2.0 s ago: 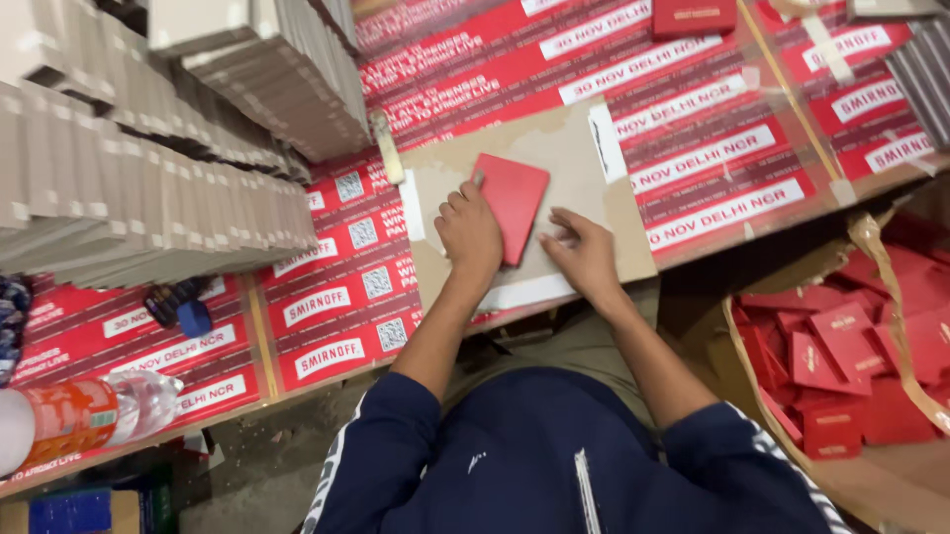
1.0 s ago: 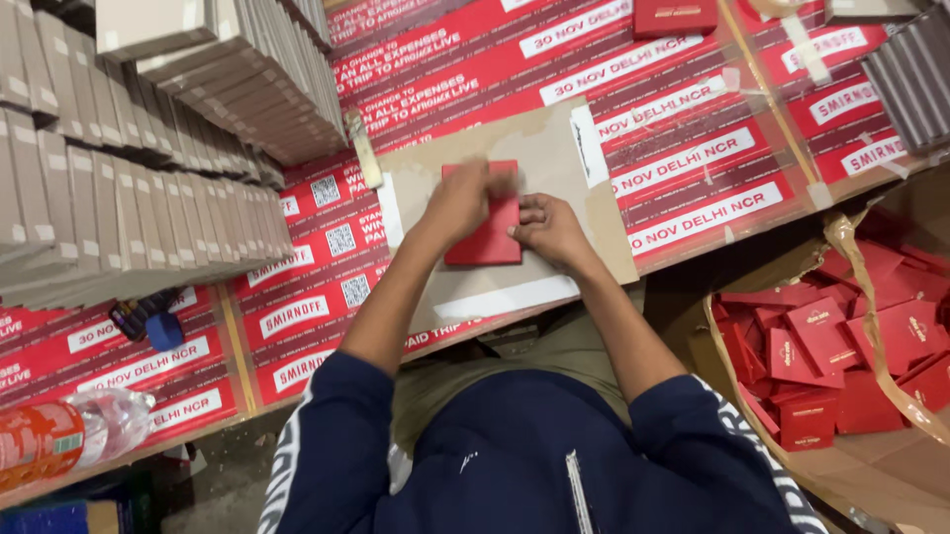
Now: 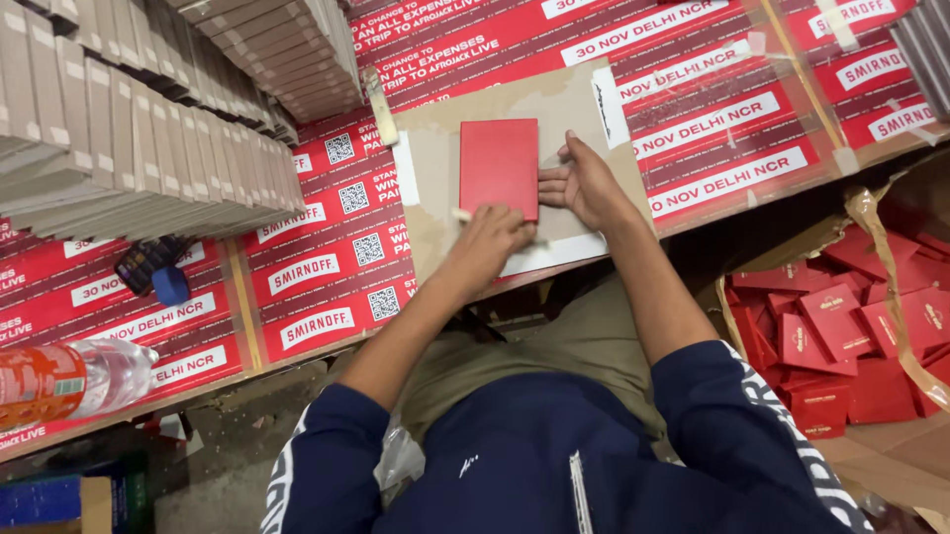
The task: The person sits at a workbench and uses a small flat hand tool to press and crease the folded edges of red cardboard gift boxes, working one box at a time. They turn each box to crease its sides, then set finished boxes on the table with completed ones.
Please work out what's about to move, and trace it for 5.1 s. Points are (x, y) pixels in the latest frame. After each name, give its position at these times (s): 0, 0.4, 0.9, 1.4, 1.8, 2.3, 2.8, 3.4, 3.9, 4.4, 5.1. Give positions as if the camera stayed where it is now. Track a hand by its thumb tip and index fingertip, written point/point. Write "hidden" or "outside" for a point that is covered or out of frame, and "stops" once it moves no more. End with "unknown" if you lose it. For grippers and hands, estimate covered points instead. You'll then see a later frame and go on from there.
red cardboard gift box: (499, 171) (496, 163) (496, 157) (476, 163) (472, 170) (486, 170) (526, 174) (524, 176) (507, 181) stops
small flat creasing tool: (490, 224) (458, 193) (439, 118) (448, 119) (506, 209) (484, 183) (443, 172) (471, 252) (477, 143) (511, 146) (522, 195)
left hand: (517, 241)/(528, 230) (466, 195)/(469, 175) (430, 146)/(429, 105) (429, 139)/(455, 107) (483, 248)/(514, 210) (465, 223)/(498, 178) (431, 189)/(446, 164) (480, 256)/(494, 228) (513, 163)/(489, 154) (539, 151)/(543, 132) (533, 205)/(553, 184)
right hand: (571, 128)/(555, 148) (506, 150)/(507, 149) (502, 209)/(509, 213) (497, 219)/(508, 232) (497, 227)/(501, 233) (498, 224)/(502, 228) (517, 247)/(531, 196) (527, 250)/(533, 206) (497, 263)/(512, 213) stops

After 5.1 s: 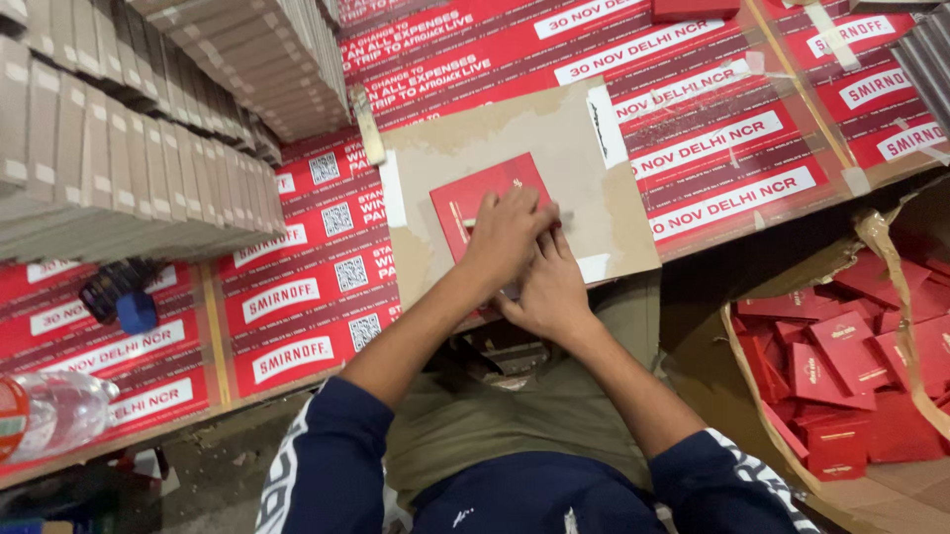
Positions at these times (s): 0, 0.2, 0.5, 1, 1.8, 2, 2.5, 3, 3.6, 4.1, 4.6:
red cardboard gift box: (494, 208) (501, 227) (501, 234) (493, 233) (491, 228) (502, 235) (513, 228) (515, 218) (489, 232) (486, 227) (484, 221)
small flat creasing tool: (517, 218) (480, 190) (469, 188) (516, 211) (457, 275) (410, 290) (457, 220) (521, 242) (429, 146) (519, 266) (522, 274)
left hand: (527, 229)/(548, 207) (480, 216)/(491, 187) (469, 208)/(474, 182) (527, 226)/(545, 216) (459, 306)/(480, 293) (402, 299)/(421, 279) (466, 232)/(468, 229) (501, 253)/(517, 220) (424, 171)/(443, 142) (497, 303)/(521, 258) (502, 308)/(529, 258)
right hand: (493, 292)/(508, 236) (506, 279)/(517, 254) (550, 260)/(566, 231) (565, 233)/(571, 195) (553, 232)/(533, 198) (563, 214)/(549, 185) (540, 232)/(546, 208) (513, 273)/(513, 242) (495, 268)/(502, 229) (496, 283)/(505, 230) (493, 258)/(499, 222)

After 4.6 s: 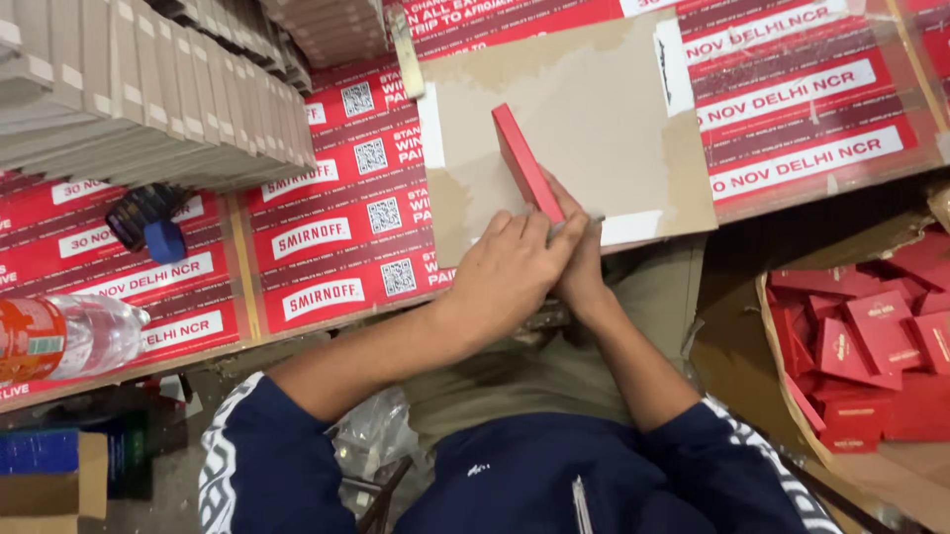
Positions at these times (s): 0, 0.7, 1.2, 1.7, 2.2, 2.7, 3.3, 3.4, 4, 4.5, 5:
red cardboard gift box: (527, 166) (525, 154) (561, 151) (525, 120) (512, 124) (512, 118) (545, 122) (548, 122) (558, 114) (533, 96) (529, 135)
small flat creasing tool: (567, 225) (559, 203) (501, 130) (480, 59) (578, 215) (583, 227) (510, 54) (528, 46) (529, 122) (466, 20) (488, 54)
left hand: (542, 260)/(578, 208) (538, 245)/(566, 194) (483, 186)/(500, 122) (468, 95)/(491, 39) (532, 239)/(574, 187) (531, 241)/(579, 197) (493, 101)/(516, 38) (512, 95)/(538, 33) (506, 171)/(525, 104) (459, 81)/(464, 10) (463, 97)/(481, 40)
right hand: (533, 207)/(543, 168) (531, 209)/(533, 177) (561, 179)/(587, 130) (514, 149)/(528, 131) (520, 165)/(521, 162) (512, 164)/(520, 150) (549, 164)/(575, 132) (545, 177)/(565, 152) (569, 111)/(621, 65) (555, 143)/(562, 92) (544, 174)/(548, 151)

